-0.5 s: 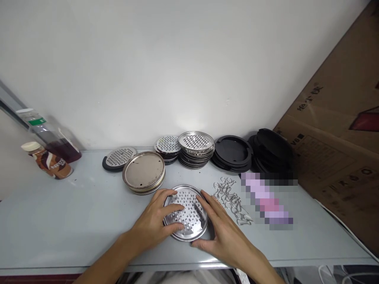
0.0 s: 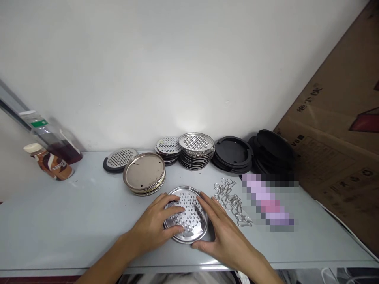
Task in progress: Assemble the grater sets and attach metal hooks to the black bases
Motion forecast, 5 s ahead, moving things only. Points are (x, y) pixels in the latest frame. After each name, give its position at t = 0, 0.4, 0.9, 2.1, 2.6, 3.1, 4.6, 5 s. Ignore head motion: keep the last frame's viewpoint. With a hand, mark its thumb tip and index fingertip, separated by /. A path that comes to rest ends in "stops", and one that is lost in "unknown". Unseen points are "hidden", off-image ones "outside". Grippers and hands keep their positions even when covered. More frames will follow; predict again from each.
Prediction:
perforated metal grater lid: (196, 142) (196, 142) (197, 142) (188, 203) (189, 208) (187, 214) (184, 212) (184, 212)
left hand: (179, 227)/(185, 210) (182, 196)/(186, 182) (190, 148)/(190, 150) (163, 196)/(167, 203) (163, 201)/(167, 191) (169, 231)/(167, 197) (172, 237)/(176, 202) (172, 234)/(178, 205)

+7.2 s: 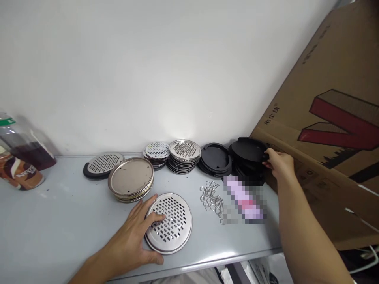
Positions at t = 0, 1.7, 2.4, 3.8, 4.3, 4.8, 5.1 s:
round black plastic base: (249, 151) (249, 146) (235, 162) (179, 219) (176, 222) stops
left hand: (157, 260)/(162, 219) (157, 255)/(162, 217) (156, 257)/(162, 218) (155, 254)/(162, 212) (166, 257)/(166, 209) (154, 247)/(157, 206) (157, 249)/(158, 207)
right hand: (267, 150)/(264, 154) (256, 148)/(262, 148) (256, 161)/(254, 147) (195, 241)/(195, 203) (193, 247)/(193, 204) (193, 245)/(194, 202) (192, 251)/(190, 207)

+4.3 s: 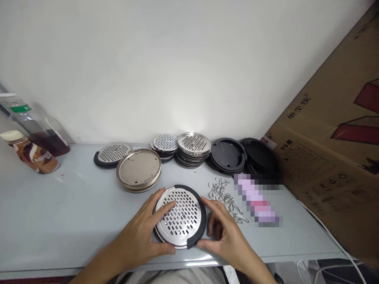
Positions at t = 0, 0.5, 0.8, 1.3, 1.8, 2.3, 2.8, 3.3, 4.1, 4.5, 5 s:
small metal hook: hidden hidden hidden hidden hidden hidden hidden hidden hidden (209, 190) (221, 181)
left hand: (172, 248)/(173, 202) (161, 238)/(164, 199) (163, 240)/(165, 200) (156, 235)/(153, 191) (157, 213)/(165, 201) (161, 246)/(169, 207) (164, 240)/(169, 206) (164, 241)/(170, 205) (164, 239)/(170, 204) (166, 240)/(172, 202) (205, 197)/(205, 190)
right hand: (200, 242)/(201, 199) (200, 240)/(202, 197) (198, 246)/(198, 202) (200, 246)/(203, 212) (196, 236)/(201, 200) (192, 243)/(197, 201) (193, 242)/(194, 204) (192, 243)/(194, 205) (222, 195)/(206, 192) (220, 196)/(208, 191) (229, 187)/(225, 185)

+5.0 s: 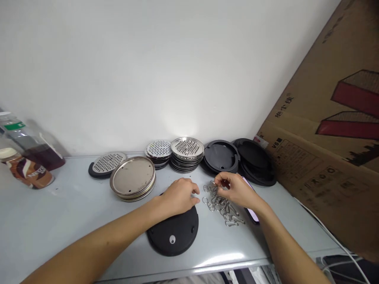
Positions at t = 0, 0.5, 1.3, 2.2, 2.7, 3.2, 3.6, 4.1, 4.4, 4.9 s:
small metal hook: (214, 184) (212, 182) (193, 177) (175, 198) (174, 201) (174, 199) (173, 201) (171, 205) (171, 203) (173, 201)
small metal ring: (204, 200) (204, 201) (177, 183) (171, 200) (170, 204) (169, 200) (169, 201) (168, 205) (168, 203) (170, 202)
left hand: (199, 201)/(200, 194) (203, 200)/(206, 201) (177, 183)/(179, 184) (168, 199)/(172, 197) (168, 200)/(173, 200) (167, 196)/(168, 196) (166, 198)/(173, 202) (167, 199)/(171, 204) (168, 199)/(172, 200) (170, 200)/(173, 195)
right hand: (223, 190)/(218, 188) (215, 184)/(212, 183) (196, 184)/(191, 179) (177, 199)/(172, 195) (178, 203)/(174, 199) (178, 197)/(173, 196) (176, 205)/(172, 199) (174, 203)/(175, 202) (175, 199)/(174, 199) (174, 198)/(175, 201)

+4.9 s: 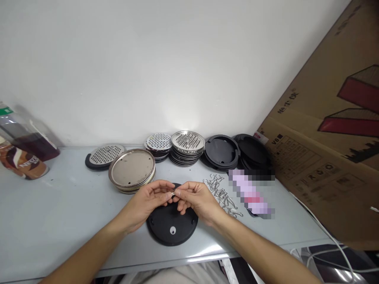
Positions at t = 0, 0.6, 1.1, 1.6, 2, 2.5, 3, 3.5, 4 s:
small metal hook: (174, 194) (172, 195) (171, 195) (171, 192) (172, 194) (173, 196) (173, 195) (172, 197) (169, 202)
small metal ring: (171, 194) (168, 195) (166, 194) (166, 192) (167, 194) (169, 194) (170, 195) (170, 197) (166, 202)
left hand: (172, 193)/(174, 188) (176, 199)/(176, 191) (174, 198)/(176, 192) (174, 196)/(175, 189) (173, 197)/(177, 192) (174, 200)/(176, 192) (174, 199)/(177, 193) (170, 196)/(177, 194) (169, 201)/(170, 201)
right hand: (176, 191)/(176, 194) (175, 193)/(175, 194) (177, 195)/(175, 192) (176, 196)/(166, 190) (174, 196)/(173, 206) (174, 196)/(180, 210) (175, 197)/(182, 212) (174, 198)/(173, 209) (175, 207)/(169, 209)

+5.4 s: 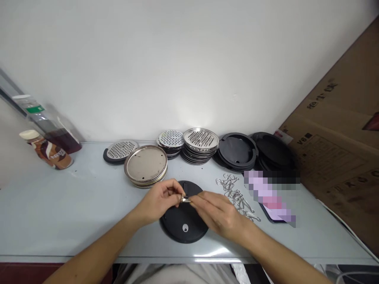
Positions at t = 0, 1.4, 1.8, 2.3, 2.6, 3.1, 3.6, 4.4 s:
small metal hook: (186, 200) (191, 195) (190, 193) (187, 184) (186, 181) stops
small metal ring: (182, 199) (187, 194) (186, 193) (185, 184) (183, 181) stops
left hand: (183, 198)/(182, 197) (184, 195)/(188, 190) (182, 193)/(187, 192) (180, 185)/(185, 184) (180, 181)/(185, 182) (179, 181)/(185, 181) (178, 182)/(185, 181) (177, 185)/(184, 179)
right hand: (199, 205)/(188, 202) (187, 203)/(187, 190) (192, 196)/(191, 193) (194, 185)/(189, 184) (194, 183)/(187, 183) (193, 184)/(184, 182) stops

